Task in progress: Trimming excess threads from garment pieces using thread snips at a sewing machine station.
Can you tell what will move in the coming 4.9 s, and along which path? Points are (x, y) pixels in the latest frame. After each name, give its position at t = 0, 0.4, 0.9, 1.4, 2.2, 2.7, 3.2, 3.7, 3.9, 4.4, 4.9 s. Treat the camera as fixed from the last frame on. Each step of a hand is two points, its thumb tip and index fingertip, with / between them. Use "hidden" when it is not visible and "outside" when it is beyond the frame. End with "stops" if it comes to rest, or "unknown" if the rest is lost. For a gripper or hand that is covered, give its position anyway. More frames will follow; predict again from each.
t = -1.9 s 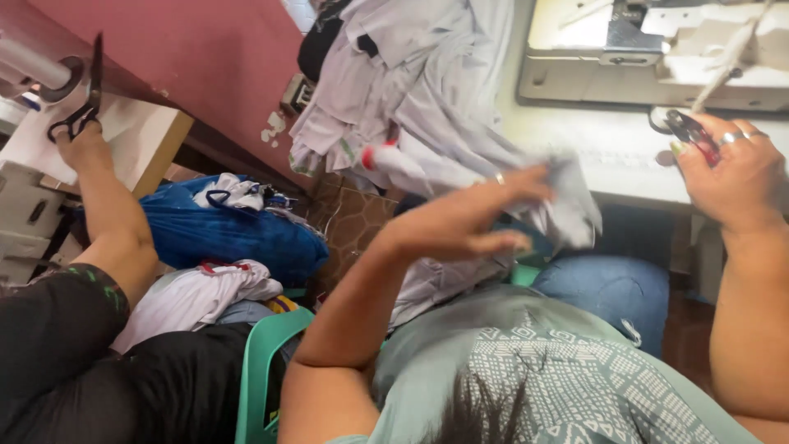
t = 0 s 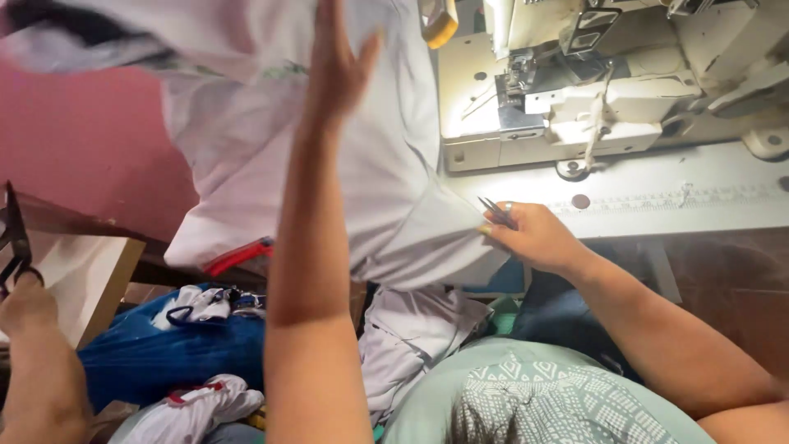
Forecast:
red thread snips: (498, 213) (515, 224) (535, 234) (523, 240) (599, 202) (639, 184) (662, 181) stops
white shirt with dark cuffs and red collar: (345, 154) (349, 181) (348, 197) (347, 205) (348, 194) (349, 174) (350, 175) (338, 181) (333, 200) (327, 202) (338, 212)
left hand: (426, 233)/(428, 221) (460, 237)/(453, 212) (509, 262)/(508, 237) (468, 246)/(474, 244) (539, 292)/(511, 266) (488, 248)/(490, 251) (467, 269)/(468, 262) (440, 270)/(436, 271) (404, 279)/(406, 265) (344, 266)/(339, 261) (375, 294)/(388, 306)
right hand: (488, 228)/(492, 237) (497, 241)/(497, 240) (515, 258)/(514, 253) (516, 257)/(510, 235) (598, 213)/(592, 191) (642, 186)/(647, 164) (474, 268)/(481, 262) (453, 266)/(457, 267) (456, 251)/(464, 255) (468, 235)/(462, 232) (462, 242)/(458, 260)

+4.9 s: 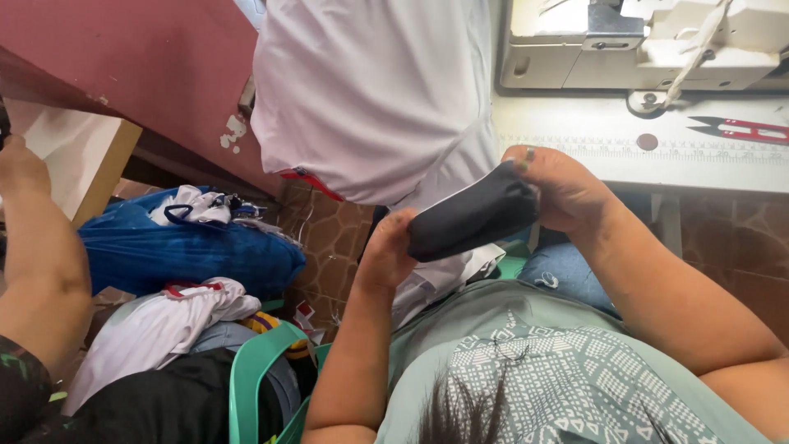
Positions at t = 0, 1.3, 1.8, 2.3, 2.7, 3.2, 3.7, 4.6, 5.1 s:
white shirt with dark cuffs and red collar: (376, 105) (378, 106) (368, 24) outside outside outside outside outside outside
left hand: (402, 210)/(415, 224) (450, 184)/(466, 166) (495, 33)/(498, 24) outside outside outside outside (376, 89)/(374, 44) outside
right hand: (518, 161)/(509, 182) (519, 183)/(505, 183) (522, 98)/(519, 103) (587, 51)/(582, 60) (621, 32)/(612, 35) (647, 10)/outside (650, 17)/(642, 8) (658, 28)/(640, 26) (655, 21)/(653, 20)

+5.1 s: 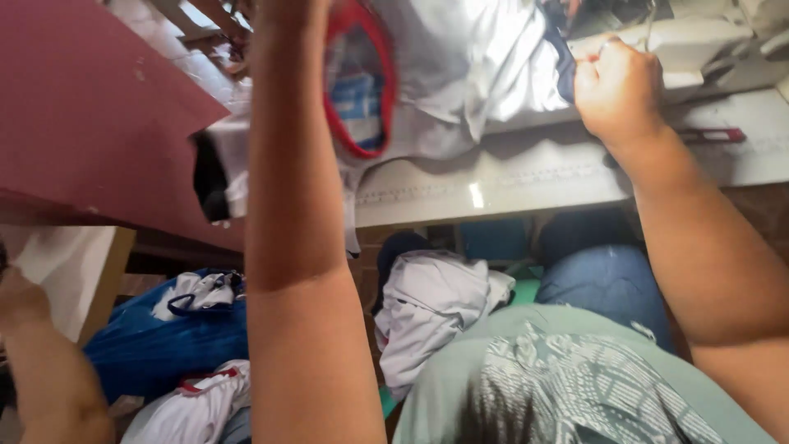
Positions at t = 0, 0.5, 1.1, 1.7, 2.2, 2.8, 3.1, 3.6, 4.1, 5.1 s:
white shirt with dark cuffs and red collar: (425, 74) (377, 62) (381, 26) (382, 9) (394, 22) (377, 50) (377, 43) (378, 40) (376, 26) (372, 16)
left hand: (126, 134)/(127, 119) (475, 83)/(494, 61) (518, 117)/(504, 103) (527, 67)/(511, 68) (582, 105)/(540, 92) (553, 114)/(542, 60) (548, 112)/(541, 56) (562, 111)/(554, 58) (537, 99)/(534, 57) (509, 91)/(507, 76)
right hand: (589, 69)/(587, 67) (581, 71)/(575, 69) (587, 63)/(565, 64) (569, 64)/(560, 58) (584, 49)/(556, 50) (579, 107)/(577, 87) (575, 97)/(574, 82) (579, 78)/(572, 71) (563, 76)/(559, 69) (547, 97)/(549, 81)

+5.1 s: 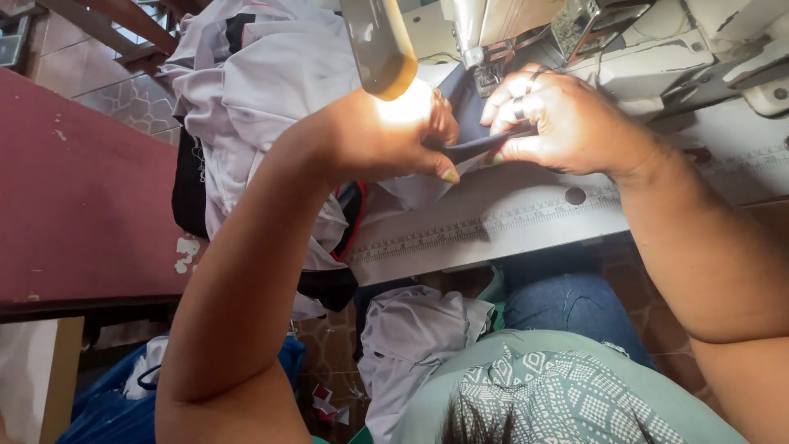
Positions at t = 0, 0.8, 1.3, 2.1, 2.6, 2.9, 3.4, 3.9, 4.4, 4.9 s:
white shirt with dark cuffs and red collar: (271, 99) (286, 107) (275, 106) (276, 101) (275, 105) (275, 105) (274, 103) (274, 104) (274, 102) (281, 113)
left hand: (445, 175)/(441, 152) (500, 185)/(496, 113) (464, 132)/(470, 95) (444, 135)/(429, 147) (458, 163)/(444, 161) (478, 173)/(461, 169) (487, 186)/(453, 177) (475, 178)/(470, 148) (462, 155)/(447, 121) (469, 149)/(472, 118)
right hand: (494, 156)/(494, 137) (510, 177)/(509, 167) (496, 148)/(498, 145) (501, 150)/(502, 153) (512, 146)/(503, 154) (509, 146)/(502, 154) (519, 142)/(502, 153) (497, 159)/(499, 155) (502, 148)/(496, 147) (508, 153)/(500, 146)

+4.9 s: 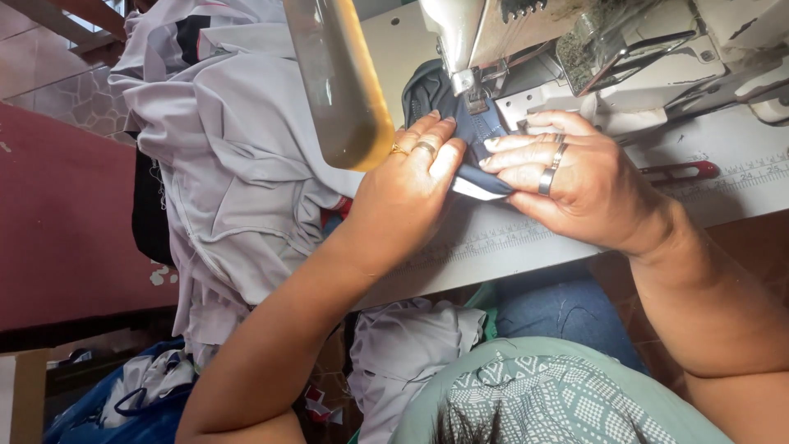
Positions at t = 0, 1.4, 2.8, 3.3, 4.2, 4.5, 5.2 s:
red thread snips: (674, 173) (674, 173) (674, 173) (674, 173) (640, 175) (647, 173) hidden
white shirt with dark cuffs and red collar: (240, 148) (241, 126) (258, 185) (251, 188) (243, 170) (218, 144) (223, 188)
left hand: (457, 178)/(460, 145) (431, 137)/(459, 117) (476, 166)/(488, 132) (483, 173)/(492, 142) (406, 65)/(418, 40) (318, 27)/(309, 17) (383, 130)/(372, 137)
right hand: (501, 185)/(492, 179) (494, 159)/(489, 153) unknown

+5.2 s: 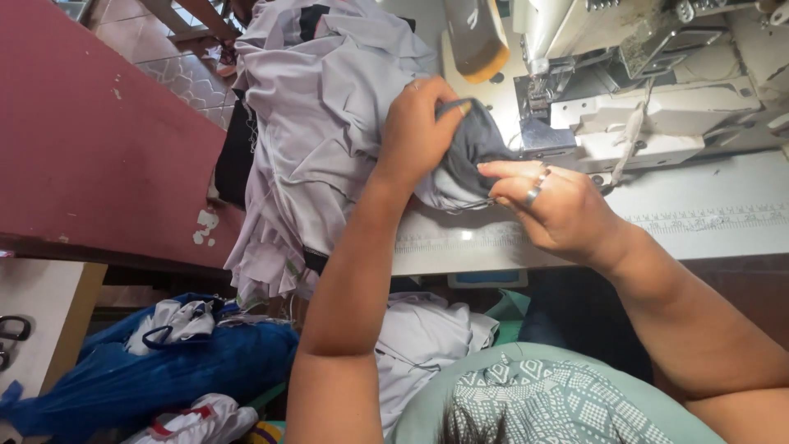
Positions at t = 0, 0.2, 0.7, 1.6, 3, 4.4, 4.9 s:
red thread snips: hidden hidden hidden (496, 140) (505, 165) (499, 163) (494, 168)
white shirt with dark cuffs and red collar: (330, 123) (325, 119) (326, 124) (331, 137) stops
left hand: (461, 108)/(450, 112) (441, 79)/(431, 79) (449, 109)/(468, 93) (457, 120)/(463, 123) (486, 163)/(459, 120) (471, 170)/(446, 122) (469, 175)/(443, 123)
right hand: (510, 197)/(498, 196) (508, 186)/(501, 186) (517, 192)/(508, 193) (499, 153)/(494, 123) (510, 174)/(507, 142) (501, 180)/(495, 148) (502, 177)/(489, 155)

